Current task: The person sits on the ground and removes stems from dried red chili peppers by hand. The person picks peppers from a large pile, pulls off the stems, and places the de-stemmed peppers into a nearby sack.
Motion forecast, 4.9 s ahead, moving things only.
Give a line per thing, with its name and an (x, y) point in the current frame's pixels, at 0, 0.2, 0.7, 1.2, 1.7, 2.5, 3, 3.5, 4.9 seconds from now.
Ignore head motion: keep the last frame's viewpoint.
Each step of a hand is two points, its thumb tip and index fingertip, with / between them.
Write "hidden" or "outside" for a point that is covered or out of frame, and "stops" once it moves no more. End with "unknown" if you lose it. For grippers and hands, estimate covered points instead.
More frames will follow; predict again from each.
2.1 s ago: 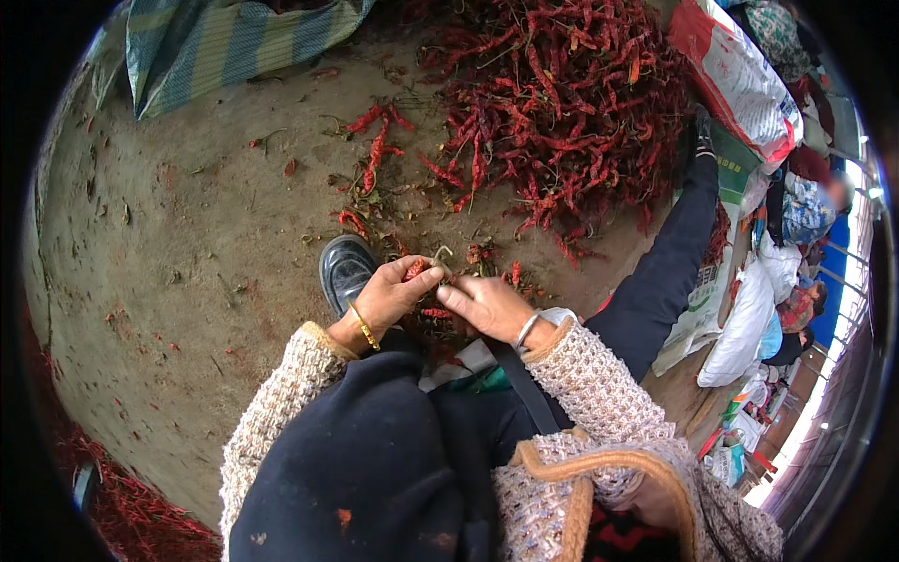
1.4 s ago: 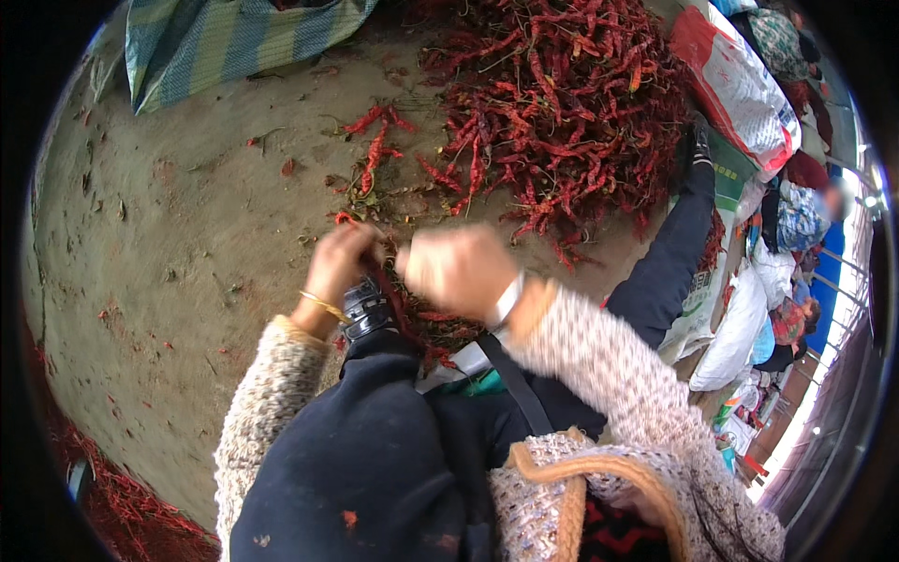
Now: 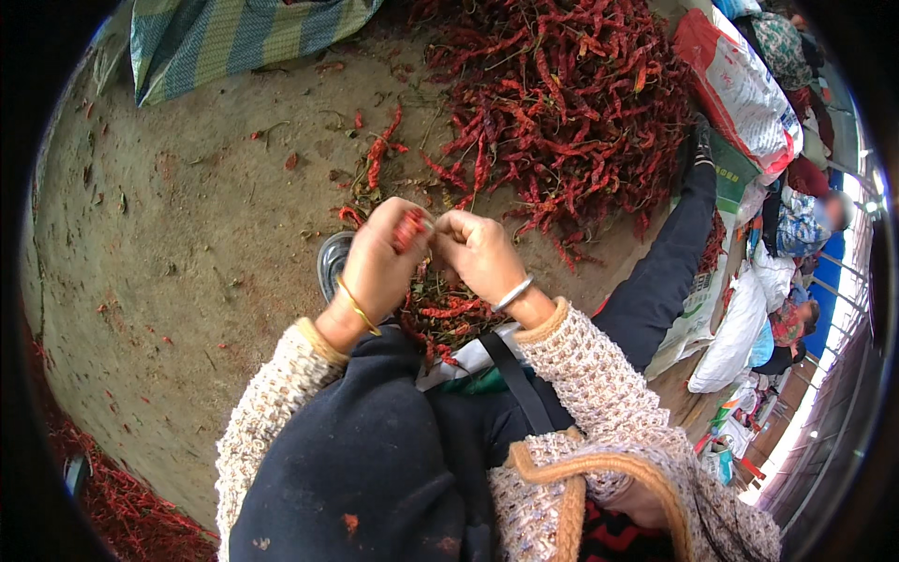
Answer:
bunch of dried red chilies: (409, 229) (414, 230) (352, 202) (397, 235) (390, 232) (401, 225) (361, 215) (416, 252) (442, 290)
long bright red chili: (377, 157) (377, 157) (418, 164) (437, 212) (418, 218) hidden hidden hidden hidden
slender dried red chili: (445, 173) (445, 173) (445, 173) (445, 173) (445, 173) (445, 173) (445, 191) (490, 231) hidden
left hand: (427, 227)/(423, 220) (439, 234)/(432, 217) (377, 196)/(382, 198) (416, 236)/(415, 241) (413, 237)/(419, 244) (428, 225)/(428, 216) (394, 205)/(399, 199) (445, 255)/(448, 254) (463, 303)/(467, 302)
right hand: (433, 232)/(433, 241) (433, 228)/(442, 229) (406, 208)/(423, 216) (435, 257)/(438, 279) (424, 267)/(419, 280) (446, 231)/(471, 223) (446, 218)/(459, 216) (464, 233)/(470, 248) (476, 283)/(481, 299)

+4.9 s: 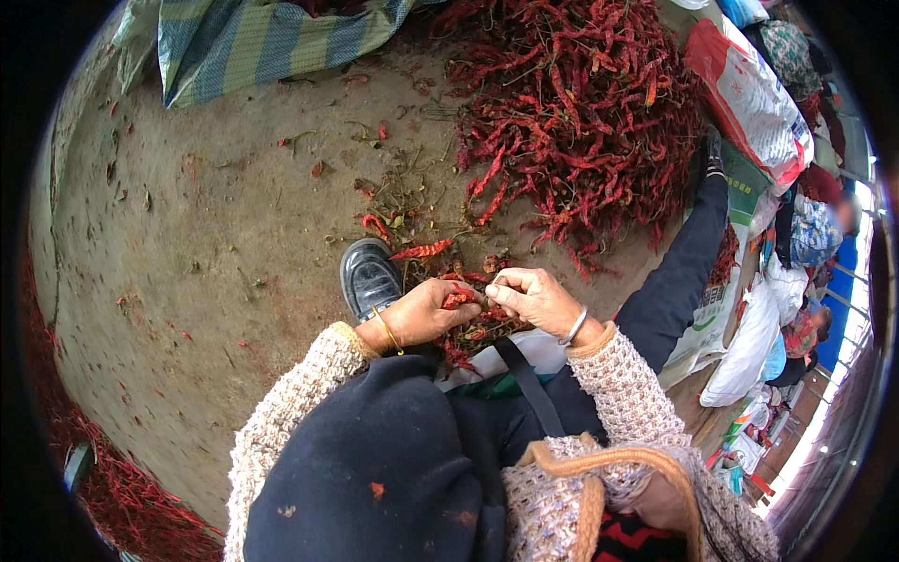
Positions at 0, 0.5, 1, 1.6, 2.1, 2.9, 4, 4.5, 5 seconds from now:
bunch of dried red chilies: (458, 296) (417, 254) (424, 260) (417, 256) (421, 253) (418, 254) (384, 257) (411, 262) (426, 269)
orange-red dried chili: (490, 207) (490, 207) (480, 250) (434, 244) (418, 231) (411, 226) (375, 230) (416, 238) (440, 252)
left hand: (477, 308)/(481, 307) (445, 257)/(438, 254) (456, 264)/(459, 256) (440, 249)/(449, 242) (449, 262)/(447, 258) (451, 263)/(448, 255) (418, 243)/(418, 257) (445, 266)/(453, 261) (447, 278)/(453, 279)
right hand: (490, 290)/(495, 305) (490, 219)/(509, 236) (465, 272)/(473, 266) (470, 267)/(480, 281) (452, 372)/(450, 373) (450, 274)/(459, 268) (457, 203)/(461, 197) (457, 262)/(474, 276) (452, 302)/(472, 309)

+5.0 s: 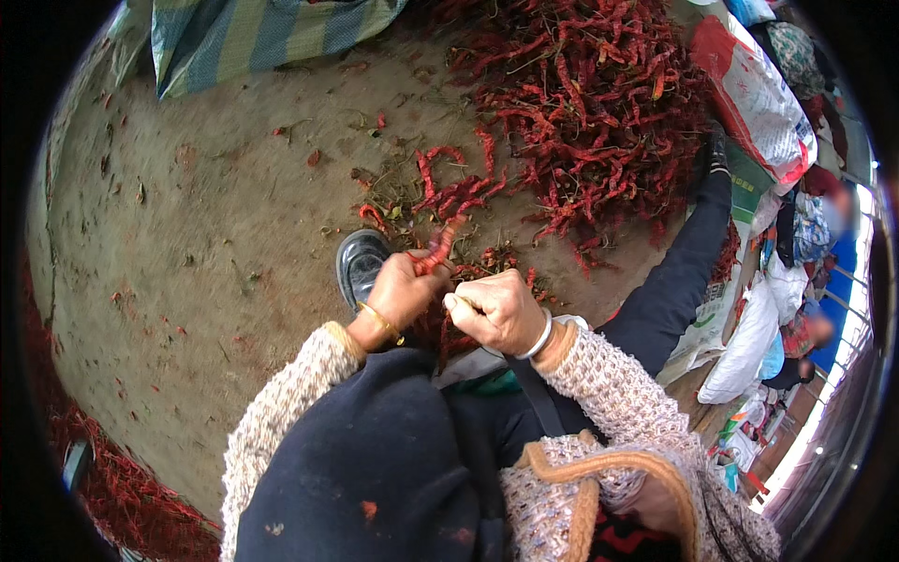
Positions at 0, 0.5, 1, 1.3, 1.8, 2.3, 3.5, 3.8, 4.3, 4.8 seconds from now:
bunch of dried red chilies: (428, 261) (396, 251) (402, 252) (409, 252) (406, 249) (412, 249) (410, 242) (418, 251) (445, 271) (415, 254)
orange-red dried chili: (444, 244) (388, 222) (394, 223) (406, 224) (402, 221) (407, 223) (400, 221) (412, 225) (444, 244) (406, 229)
curved dried red chili: (445, 152) (445, 176) (443, 253) (439, 246) hidden hidden hidden hidden hidden hidden
dark red dried chili: (455, 194) (455, 194) (455, 194) (455, 194) (465, 185) (445, 220) (423, 223) (437, 230) (467, 245) (437, 234)
left hand: (451, 272)/(456, 273) (430, 246)/(430, 248) (432, 248)/(439, 245) (444, 259)/(450, 252) (441, 253)/(433, 253) (445, 250)/(449, 251) (432, 255)/(430, 252) (449, 263)/(447, 257) (468, 294)/(472, 280) (452, 266)/(446, 265)
right hand: (456, 297)/(476, 304) (456, 180)/(469, 164) (465, 266)/(467, 250) (465, 270)/(462, 262) (484, 170)/(483, 163) (454, 252)/(444, 214) (436, 310)/(447, 308) (483, 269)/(493, 271) (476, 270)/(477, 297) (493, 217)/(512, 215)

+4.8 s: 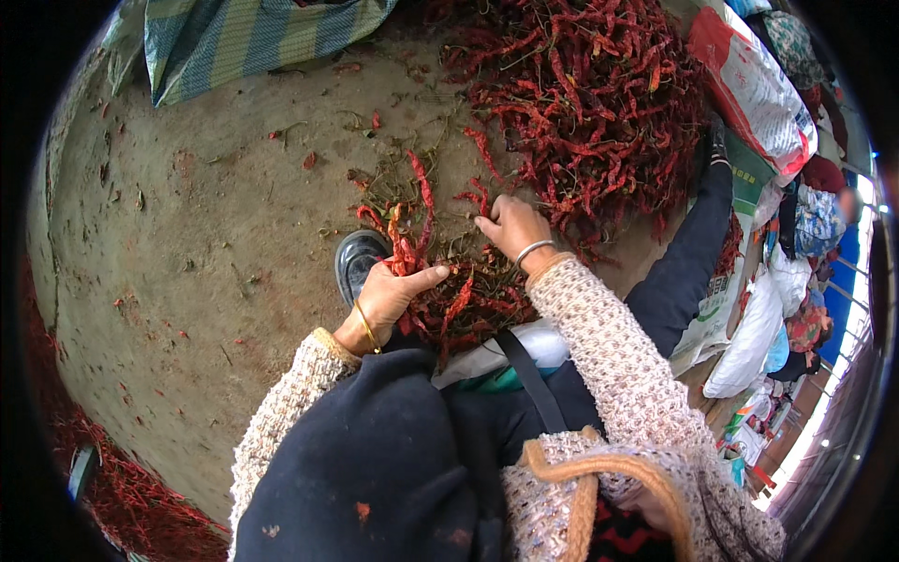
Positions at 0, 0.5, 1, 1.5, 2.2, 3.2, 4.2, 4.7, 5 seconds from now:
bunch of dried red chilies: (406, 256) (417, 261) (400, 244) (394, 257) (410, 259) (369, 247) hidden hidden hidden
orange-red dried chili: (396, 232) (404, 232) (385, 222) (377, 230) (405, 238) hidden hidden hidden hidden
short dried red chili: (482, 197) (444, 250) hidden hidden hidden hidden hidden hidden hidden
long wrinkled red chili: (482, 148) (482, 148) (482, 148) (463, 263) hidden hidden hidden hidden hidden
left hand: (443, 266)/(438, 265) (445, 274)/(443, 265) (430, 254)/(428, 249) (415, 243)/(431, 245) (430, 272)/(428, 279) (392, 230)/(397, 244) (381, 157)/(367, 116) (455, 328)/(428, 283) (541, 346)/(525, 302)
right hand: (484, 215)/(503, 212) (449, 287)/(457, 280) (487, 186)/(491, 183) (449, 230)/(439, 223) (456, 317)/(458, 351) (475, 347)/(476, 347) (456, 305)/(456, 302) (546, 237)/(546, 240) (583, 223)/(581, 224)

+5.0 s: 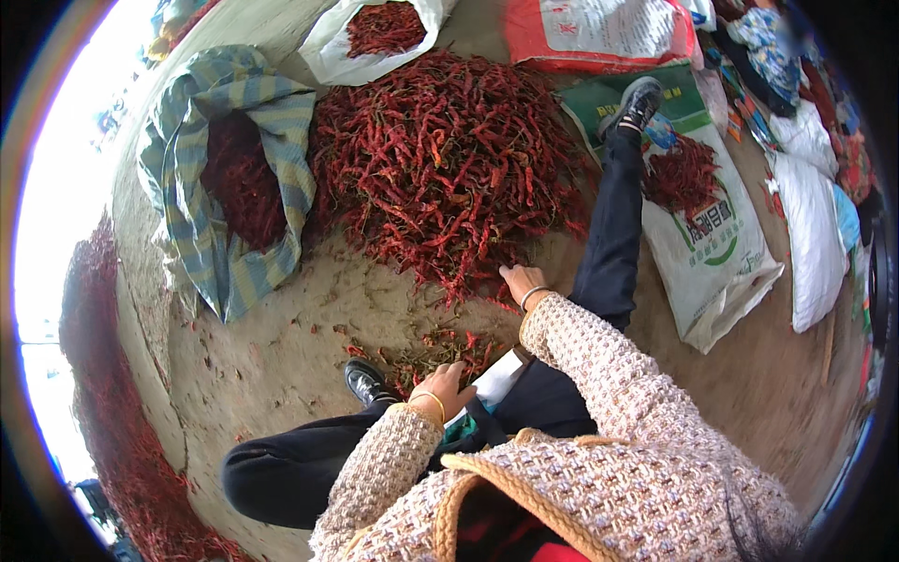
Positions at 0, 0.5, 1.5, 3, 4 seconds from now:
small handful of red chilies: hidden hidden (464, 365) (449, 384) (463, 366)
left hand: (475, 390)/(459, 363) (470, 353)/(477, 349) (471, 371)/(467, 369) (443, 362)/(436, 362) (470, 354)/(478, 353)
right hand: (511, 278)/(513, 278) (500, 294)/(499, 291) (463, 352)/(479, 379) (454, 388)/(462, 379) (470, 347)/(484, 363)

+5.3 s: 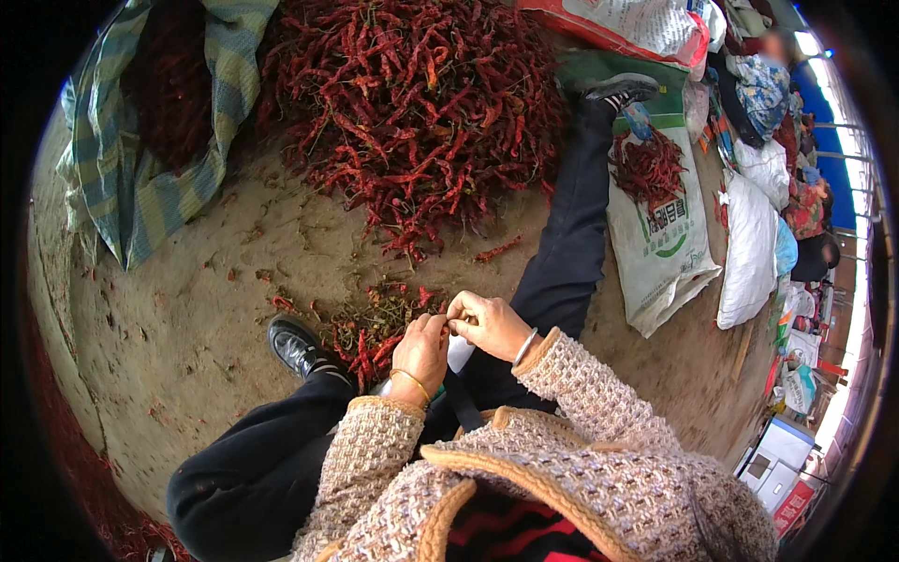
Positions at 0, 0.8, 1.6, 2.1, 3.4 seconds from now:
small handful of red chilies: (445, 326) (406, 328) (412, 330) (409, 324) (434, 327)
small curved red chili: hidden hidden (440, 307) (456, 299) (457, 338)
left hand: (447, 332)/(444, 321) (425, 318)/(426, 316) (423, 316)/(435, 316) (427, 315)/(435, 312) (450, 318)/(456, 308)
right hand: (453, 325)/(456, 314) (416, 257)/(432, 239) (441, 313)/(437, 294) (456, 304)/(451, 306) (460, 301)/(457, 292)

